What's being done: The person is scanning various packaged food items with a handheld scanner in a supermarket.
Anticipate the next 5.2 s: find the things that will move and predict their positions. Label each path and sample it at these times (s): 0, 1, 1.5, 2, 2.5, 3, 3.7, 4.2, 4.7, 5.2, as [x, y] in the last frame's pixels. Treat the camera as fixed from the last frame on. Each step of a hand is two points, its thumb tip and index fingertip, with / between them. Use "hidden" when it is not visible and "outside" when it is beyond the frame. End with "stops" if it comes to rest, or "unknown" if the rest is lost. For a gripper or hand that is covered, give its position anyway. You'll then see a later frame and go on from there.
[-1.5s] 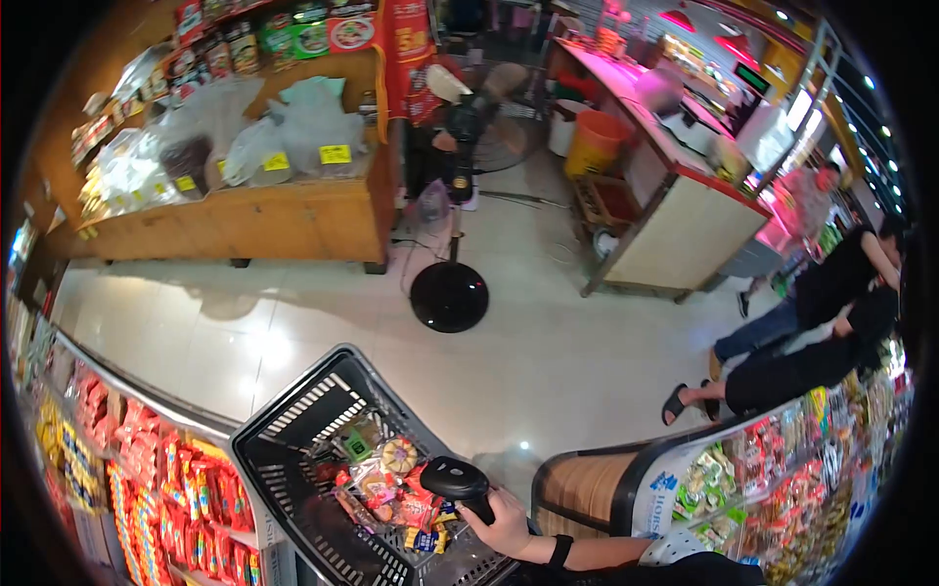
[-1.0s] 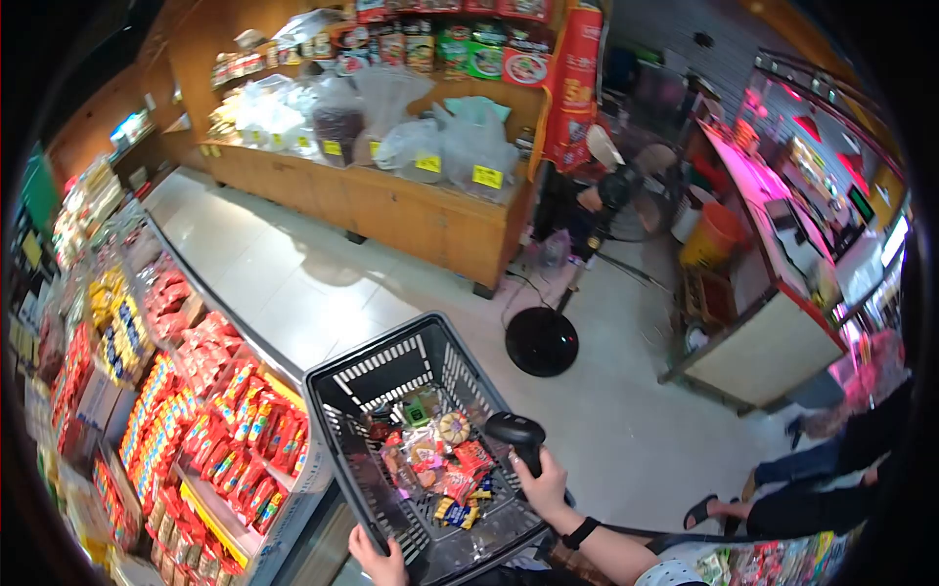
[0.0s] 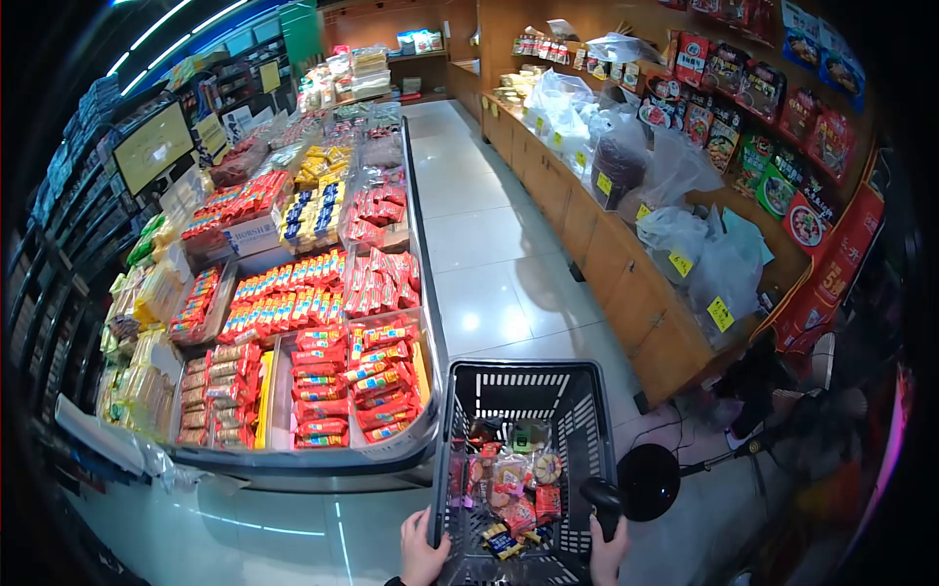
black shopping basket cart: [524, 469] [552, 450] [552, 357] [545, 315] [566, 302] [568, 289] [504, 191] [479, 171] [480, 175] [475, 184]
black handheld barcode scanner: [603, 501] [627, 462] [620, 355] [606, 325] [607, 298] [608, 276] [533, 182] [517, 180] [517, 185] [512, 188]
left hand: [446, 536]/[429, 509] [477, 502]/[462, 474] [494, 398]/[474, 383] [493, 359]/[484, 354] [514, 349]/[498, 353] [518, 336]/[507, 345] [461, 218]/[442, 211] [456, 195]/[443, 196] [458, 205]/[443, 208] [545, 116]/[541, 116]
right hand: [593, 520]/[609, 510] [618, 479]/[630, 468] [614, 369]/[623, 364] [602, 337]/[614, 330] [611, 309]/[619, 303] [612, 287]/[619, 280] [532, 187]/[539, 188] [516, 183]/[524, 185] [521, 189]/[525, 190] [521, 196]/[529, 194]

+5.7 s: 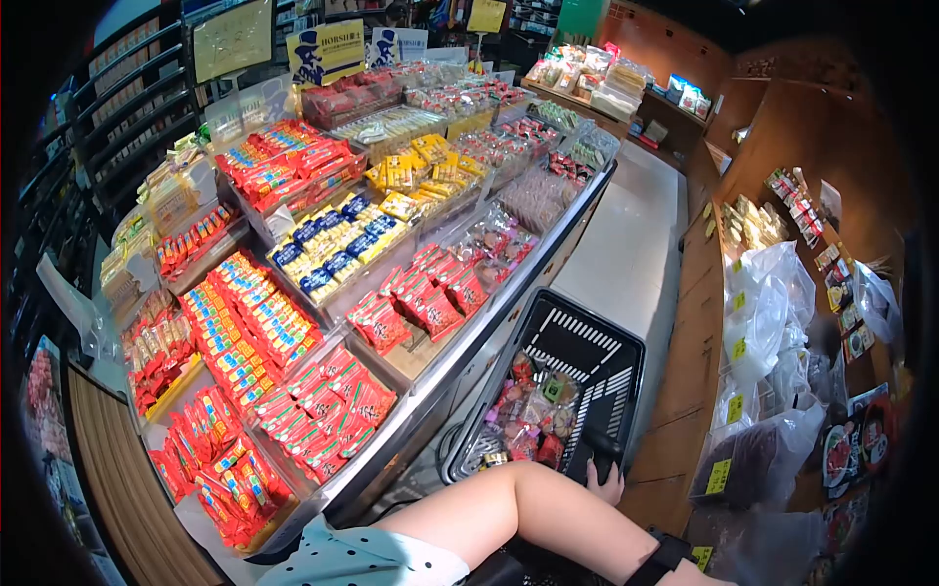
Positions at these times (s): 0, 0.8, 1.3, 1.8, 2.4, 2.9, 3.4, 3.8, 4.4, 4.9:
black shopping basket cart: [555, 396] [559, 386] [553, 387] [559, 400] [553, 412] [552, 408] [554, 406] [554, 404] [577, 348] [585, 322]
black handheld barcode scanner: [602, 450] [603, 449] [601, 452] [598, 455] [597, 455] [598, 452] [597, 447] [593, 446] [617, 366] [635, 332]
left hand: outside outside outside outside outside [245, 537]/[288, 538] [472, 443]/[459, 418] [464, 437]/[456, 414] [511, 347]/[509, 321] [583, 310]/[586, 283]
right hand: [590, 462]/[611, 459] [586, 462]/[610, 459] [586, 463]/[608, 460] [587, 469]/[609, 463] [588, 467]/[608, 462] [590, 464]/[610, 458] [589, 457]/[611, 454] [583, 457]/[607, 453] [612, 375]/[630, 373] [631, 339]/[642, 341]

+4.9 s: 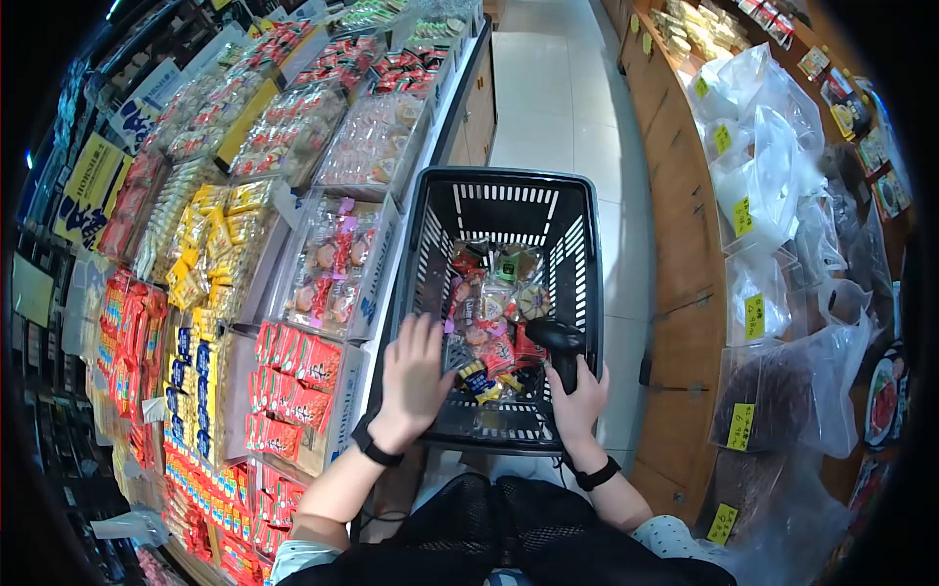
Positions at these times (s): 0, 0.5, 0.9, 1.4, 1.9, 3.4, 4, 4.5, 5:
red snack packet: [527, 346] [524, 334] [520, 321] [493, 328] [280, 445] stops
red snack packet: [496, 355] [496, 355] [496, 355] [496, 355] [496, 355] [496, 337] [487, 322] [436, 323] [273, 453]
left hand: [452, 368]/[438, 325] [535, 354]/[542, 341] [518, 299]/[525, 306] [479, 314]/[493, 316] [272, 469]/[271, 438] [499, 358]/[510, 337] [473, 313]/[487, 300] [407, 329]/[427, 318] [265, 474]/[273, 467]

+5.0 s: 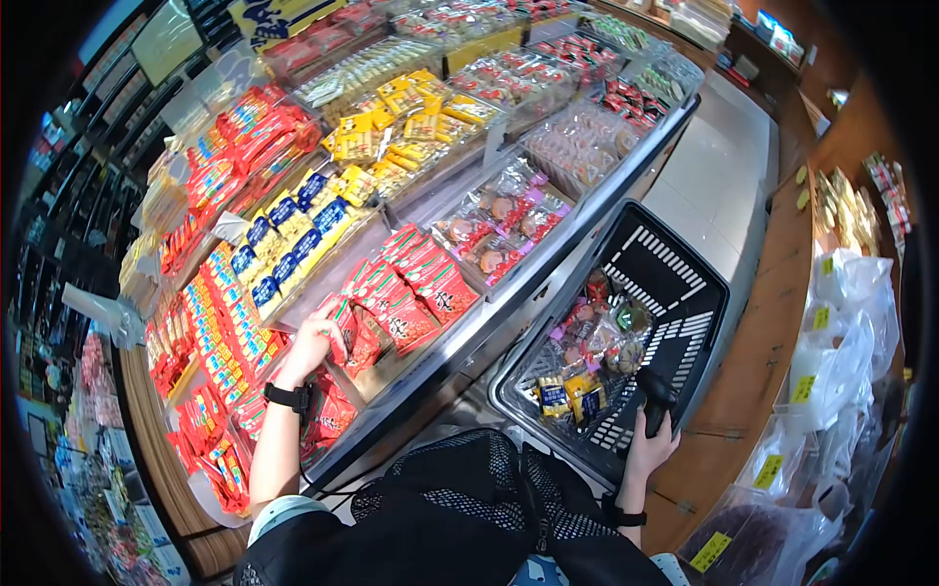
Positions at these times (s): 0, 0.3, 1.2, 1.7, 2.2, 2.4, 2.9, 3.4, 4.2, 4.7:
black handheld barcode scanner: [654, 394] [657, 395] [660, 383] [657, 382] [662, 384] [660, 390] [659, 406] [655, 414] [664, 387] [664, 381]
red snack packet: [340, 331] [356, 366] [364, 356] stops
blue and yellow snack packet: [553, 396] [553, 396] [549, 393] [546, 392] [626, 329] [628, 341] [537, 317] [258, 295] [267, 285] [267, 285]
left hand: [326, 345]/[344, 343] [335, 373]/[348, 378] [579, 376]/[568, 370] [570, 391]/[549, 373] [626, 304]/[644, 324] [631, 316]/[645, 336] [527, 296]/[545, 313] [261, 291]/[236, 301] [605, 318]/[597, 297] [591, 406]/[608, 395]

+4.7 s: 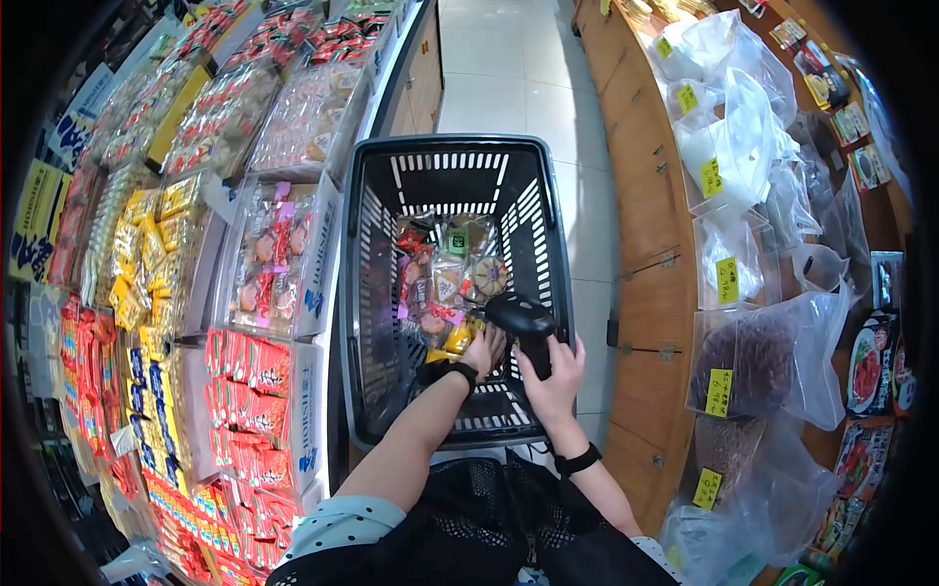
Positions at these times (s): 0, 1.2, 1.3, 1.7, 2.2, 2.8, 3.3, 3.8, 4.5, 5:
black handheld barcode scanner: [522, 324] [526, 332] [528, 335] [536, 347] [531, 346] [524, 335] [521, 322] [515, 326] [518, 336] [529, 341]
blue and yellow snack packet: [491, 344] [451, 320] [423, 328] [193, 462] [158, 458] [154, 442] stops
yellow snack packet: [442, 356] [442, 356] [442, 356] [442, 356] [442, 356] [442, 356] [450, 356] [453, 349] [464, 303] [427, 311]
left hand: [492, 357]/[502, 334] [432, 318]/[448, 308] [404, 332]/[419, 318] [193, 488]/[182, 468] [158, 485]/[156, 471] [322, 414]/[324, 389] [456, 364]/[457, 353] [455, 344]/[456, 336] [452, 336]/[460, 308] [414, 334]/[415, 310]
right hand: [521, 352]/[544, 332] [521, 365]/[553, 340] [521, 367]/[553, 342] [525, 374]/[558, 347] [524, 375]/[557, 348] [516, 360]/[546, 337] [518, 351]/[544, 332] [516, 353]/[539, 334] [516, 364]/[542, 345] [523, 371]/[553, 345]

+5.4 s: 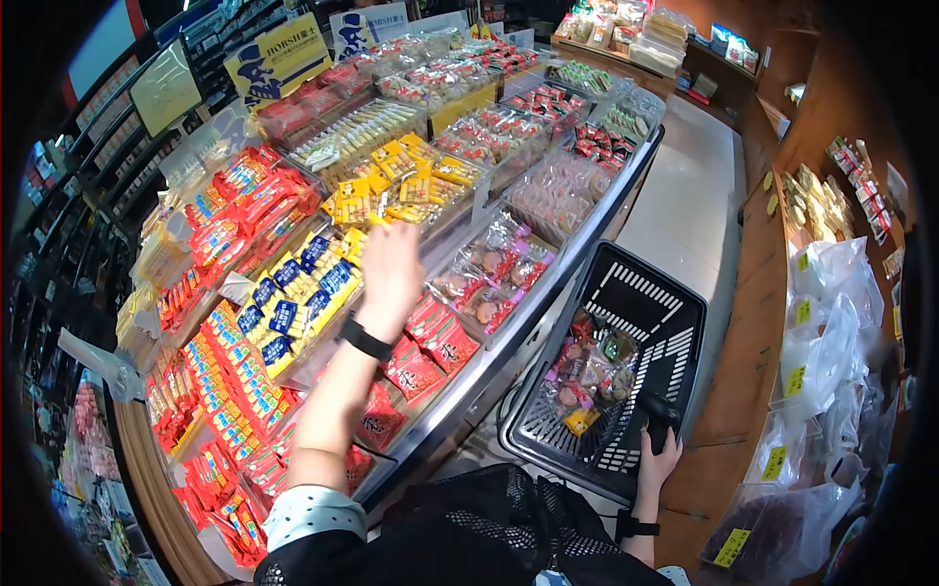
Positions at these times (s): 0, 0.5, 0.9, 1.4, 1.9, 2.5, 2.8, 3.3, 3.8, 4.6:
black handheld barcode scanner: [659, 416] [658, 412] [658, 403] [656, 397] [658, 396] [659, 402] [657, 401] [656, 406] [660, 411] [656, 403]
yellow snack packet: [381, 226] [381, 202] [371, 235] stops
yellow snack packet: [581, 420] [581, 420] [581, 420] [580, 409] [585, 395] [604, 364] [617, 360] [625, 371] [425, 220] [435, 179]
left hand: [410, 249]/[416, 236] [386, 222]/[390, 201] [574, 291]/[582, 274] [588, 427]/[598, 400] [594, 401]/[593, 380] [612, 348]/[627, 354] [609, 352]/[614, 343] [619, 367]/[626, 352] [414, 230]/[418, 212] [546, 250]/[550, 235]
right hand: [645, 431]/[668, 425] [645, 428]/[669, 422] [647, 420]/[670, 414] [649, 414]/[667, 409] [651, 414]/[669, 405] [650, 419]/[668, 412] [650, 419]/[668, 412] [646, 427]/[668, 418] [647, 427]/[669, 422] [645, 416]/[667, 414]

